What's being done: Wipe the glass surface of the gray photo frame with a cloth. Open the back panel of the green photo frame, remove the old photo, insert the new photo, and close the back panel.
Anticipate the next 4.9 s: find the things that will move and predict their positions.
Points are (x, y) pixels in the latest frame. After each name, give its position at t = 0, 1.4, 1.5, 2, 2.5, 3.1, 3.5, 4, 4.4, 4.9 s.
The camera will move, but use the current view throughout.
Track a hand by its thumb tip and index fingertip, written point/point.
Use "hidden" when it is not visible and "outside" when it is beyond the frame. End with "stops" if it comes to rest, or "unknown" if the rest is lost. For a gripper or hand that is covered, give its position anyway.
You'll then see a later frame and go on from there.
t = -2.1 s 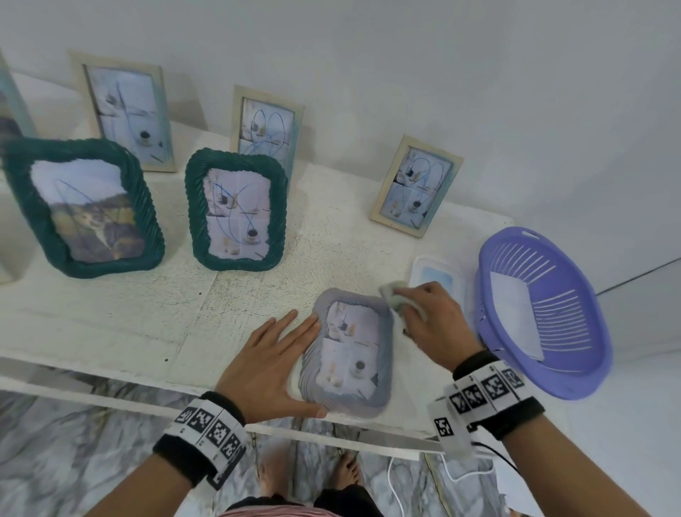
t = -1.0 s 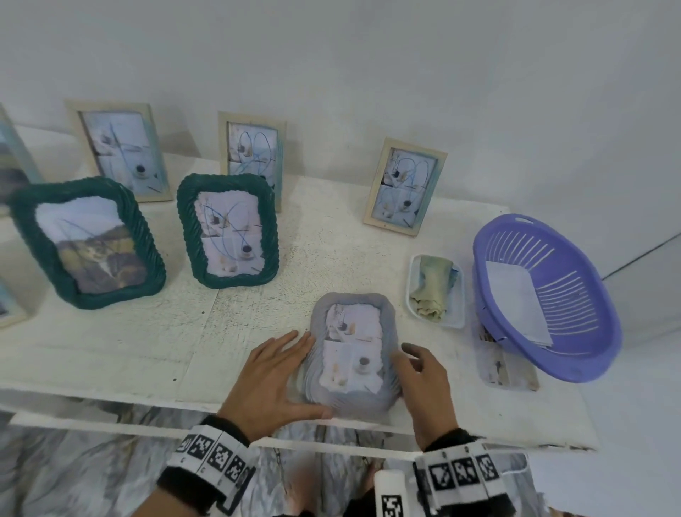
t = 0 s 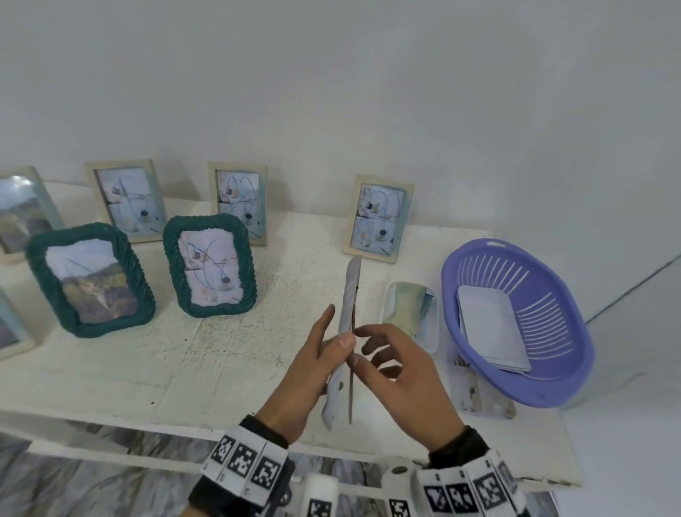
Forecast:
gray photo frame: (343, 341) (329, 272) stops
green photo frame: (210, 265) (210, 265) (210, 265) (210, 265) (201, 265) (266, 342) (284, 375) (297, 398) (311, 406) (313, 404)
brown back panel: hidden hidden hidden hidden hidden hidden hidden (297, 400) (313, 407) (315, 405)
still-life collage photo: (211, 267) (211, 267) (211, 267) (211, 267) (204, 267) (270, 339) hidden hidden hidden hidden
left hand: (352, 337)/(338, 303) (292, 270)/(295, 254) (295, 275)/(296, 257) (196, 276)/(193, 243) (186, 276)/(157, 241) (266, 353)/(245, 291) (296, 371)/(282, 309) (260, 378)/(263, 364) (277, 377)/(278, 365) (300, 384)/(288, 355)
right hand: (352, 355)/(354, 334) (370, 237)/(343, 248) (373, 240)/(352, 257) (310, 247)/(307, 247) (236, 271)/(241, 267) (295, 342)/(298, 325) (326, 358)/(313, 352) (347, 401)/(333, 395) (355, 395)/(361, 379) (349, 374)/(344, 349)

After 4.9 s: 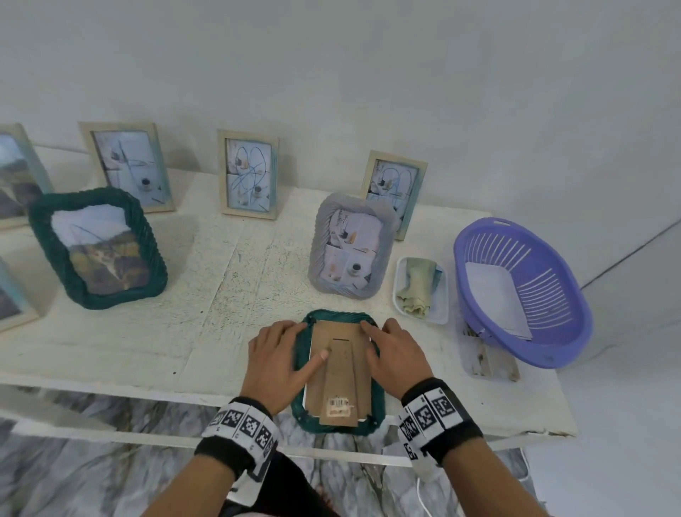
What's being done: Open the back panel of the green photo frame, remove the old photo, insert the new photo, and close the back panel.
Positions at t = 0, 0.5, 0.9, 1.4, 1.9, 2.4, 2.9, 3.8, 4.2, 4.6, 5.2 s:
brown back panel: (338, 373) (338, 373) (338, 373) (338, 373) (338, 373) (338, 373) (339, 371) (347, 360) (364, 357) (419, 367) (414, 372)
left hand: (325, 352)/(307, 326) (321, 348)/(308, 320) (321, 347)/(313, 327) (327, 375)/(309, 319) (329, 377)/(310, 317) (322, 401)/(307, 323) (309, 401)/(309, 334) (306, 400)/(314, 356) (306, 400)/(314, 357) stops
right hand: (369, 344)/(362, 321) (371, 351)/(367, 329) (358, 362)/(359, 344) (381, 400)/(363, 392) (392, 413)/(373, 413) (378, 412)/(353, 385) (362, 406)/(353, 393) (343, 388)/(364, 382) (380, 379)/(385, 374) (414, 393)/(437, 385) (347, 408)/(352, 389)

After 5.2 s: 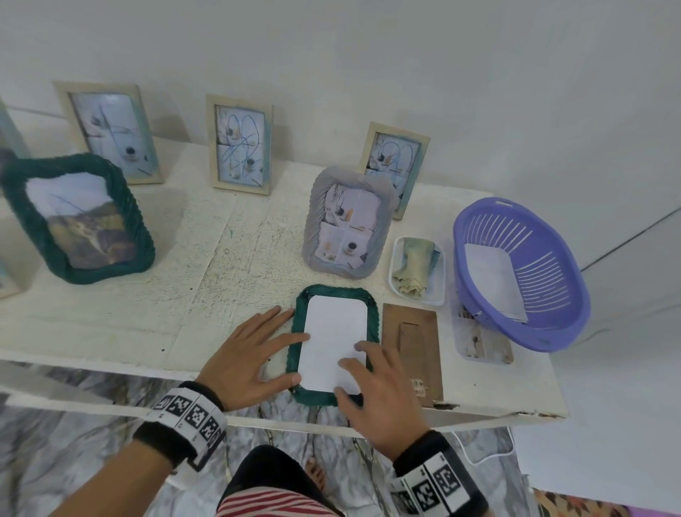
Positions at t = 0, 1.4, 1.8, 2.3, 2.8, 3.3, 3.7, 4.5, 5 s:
still-life collage photo: (333, 344) (335, 328) (379, 308) (386, 310) (415, 329) (450, 328) (494, 326) (480, 339) (480, 339)
purple plastic basket: (521, 274) (521, 274) (521, 274) (521, 274) (521, 274) (526, 274) (541, 265) (510, 276) (507, 277)
left hand: (301, 374)/(309, 333) (304, 376)/(306, 317) (305, 376)/(301, 311) (295, 351)/(296, 306) (376, 353)/(374, 320) (411, 341)/(412, 313) (458, 328)/(467, 326) (500, 296)/(472, 269) (501, 297)/(475, 267)
right hand: (339, 388)/(344, 368) (349, 365)/(342, 360) (404, 339)/(400, 340) (403, 362)/(410, 354) (426, 380)/(423, 373) (530, 353)/(531, 329) (561, 330)/(555, 308) (543, 249)/(534, 238) (488, 273)/(485, 249)

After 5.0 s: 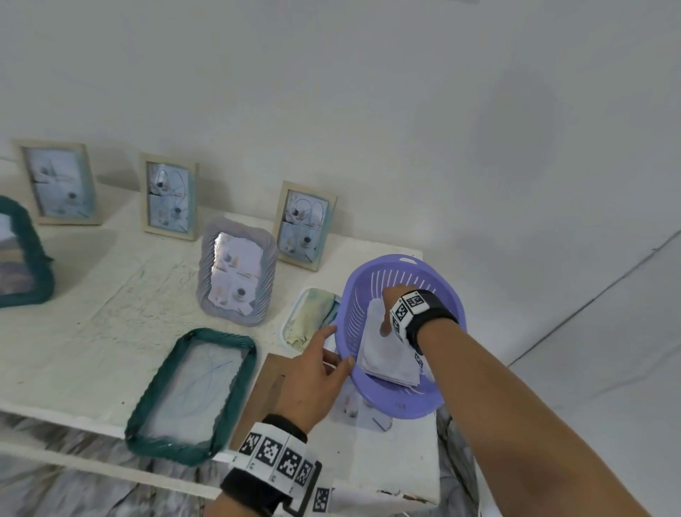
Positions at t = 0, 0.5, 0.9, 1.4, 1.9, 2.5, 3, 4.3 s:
brown back panel: (268, 394) (268, 394) (268, 394) (268, 394) (268, 394) (268, 394) (267, 403) (188, 389)
cat landscape photo with white back: (389, 345) (391, 326) (311, 309) (193, 379) (192, 390) (194, 392) (195, 392) hidden
purple plastic basket: (401, 335) (402, 338) (423, 335) stops
left hand: (353, 352)/(339, 320) (348, 349)/(339, 322) (278, 308)/(281, 287) (175, 362)/(175, 351) (175, 365)/(177, 365) (173, 367)/(174, 368) (161, 363)/(167, 350) (151, 384)/(174, 359)
right hand: (386, 329)/(389, 305) (402, 280)/(387, 273) (343, 268)/(329, 254) (238, 370)/(248, 358) (227, 375)/(231, 377) (226, 377)/(237, 381) (256, 391)/(288, 383) (170, 384)/(219, 374)

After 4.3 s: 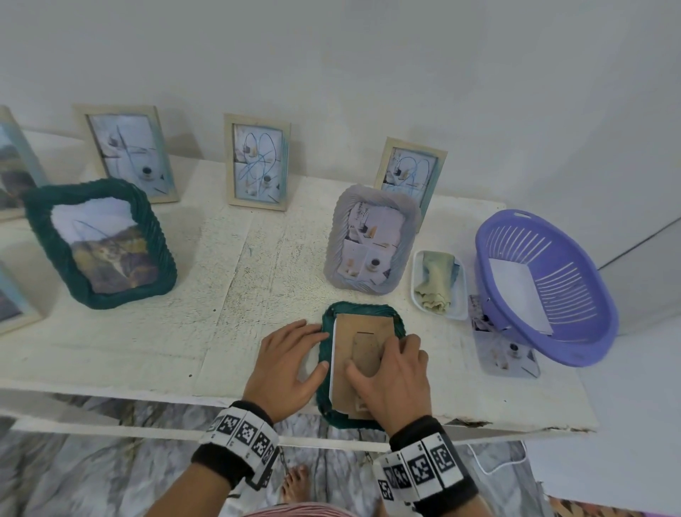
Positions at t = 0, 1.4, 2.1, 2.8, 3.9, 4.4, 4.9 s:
left hand: (325, 362)/(328, 335) (359, 384)/(355, 351) (359, 385)/(355, 349) (360, 387)/(360, 354) stops
right hand: (348, 360)/(382, 345) (410, 390)/(396, 387) (408, 435)/(396, 420) (396, 419)/(402, 416) (402, 413)/(405, 406) (398, 420)/(399, 416) (398, 417)/(400, 416)

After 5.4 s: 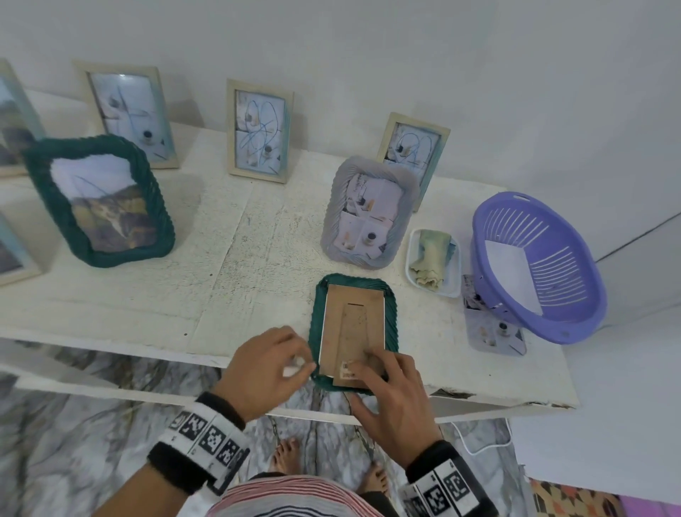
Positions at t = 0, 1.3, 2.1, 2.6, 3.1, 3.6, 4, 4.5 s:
green photo frame: (353, 334) (353, 334) (353, 334) (353, 334) (353, 334) (352, 338) (363, 299) (342, 327)
left hand: (314, 364)/(310, 364) (335, 359)/(332, 340) (358, 357)/(353, 332) (334, 310)/(331, 291) (342, 309)/(332, 282) (317, 276)/(316, 265) (318, 256)/(337, 244) (305, 319)/(313, 292)
right hand: (350, 397)/(354, 374) (349, 388)/(356, 364) (384, 319)/(384, 293) (360, 338)/(366, 305) (357, 338)/(364, 305) (339, 347)/(346, 332) (356, 313)/(356, 291) (382, 332)/(378, 327)

